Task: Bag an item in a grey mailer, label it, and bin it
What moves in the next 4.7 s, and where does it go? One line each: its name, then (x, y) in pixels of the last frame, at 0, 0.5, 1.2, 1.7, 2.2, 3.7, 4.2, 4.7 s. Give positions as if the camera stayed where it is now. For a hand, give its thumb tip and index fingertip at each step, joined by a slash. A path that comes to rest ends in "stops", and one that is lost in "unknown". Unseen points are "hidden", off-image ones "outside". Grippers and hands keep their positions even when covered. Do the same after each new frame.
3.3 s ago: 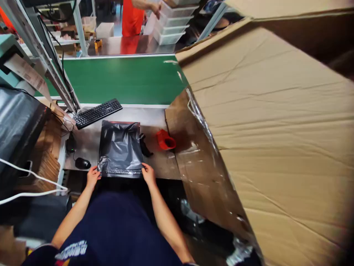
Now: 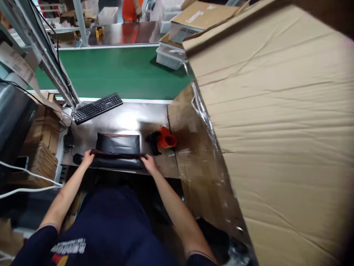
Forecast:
grey plastic mailer bag: (117, 151) (117, 151) (120, 150) (122, 149) (123, 152) (117, 148) (148, 222) hidden
white shipping label: (18, 64) (18, 64) (18, 64) (18, 70) (28, 63) (116, 151) (152, 212) hidden
left hand: (95, 153)/(97, 153) (102, 140)/(97, 139) (53, 80)/(52, 71) outside (49, 76)/(51, 76) (100, 147)/(95, 142) unknown
right hand: (139, 155)/(139, 159) (134, 144)/(139, 142) unknown

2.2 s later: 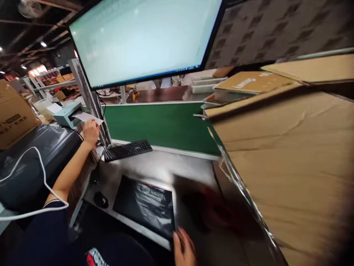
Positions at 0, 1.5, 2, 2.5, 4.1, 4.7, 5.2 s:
grey plastic mailer bag: (145, 205) (140, 198) outside hidden hidden hidden hidden
white shipping label: (88, 118) (139, 203) outside hidden hidden hidden hidden
small brown cardboard box with barcode label: hidden hidden hidden hidden hidden (202, 211) (122, 189)
left hand: (97, 126)/(98, 126) (122, 190)/(118, 184) unknown

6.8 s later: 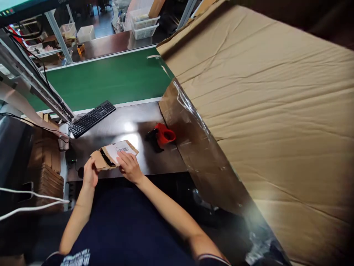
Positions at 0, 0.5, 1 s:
small brown cardboard box with barcode label: (114, 156) (113, 159) (111, 141)
left hand: (96, 158)/(97, 157) (105, 161)/(98, 156) unknown
right hand: (122, 166)/(115, 159) (123, 166)/(121, 165) (116, 140)/(113, 140)

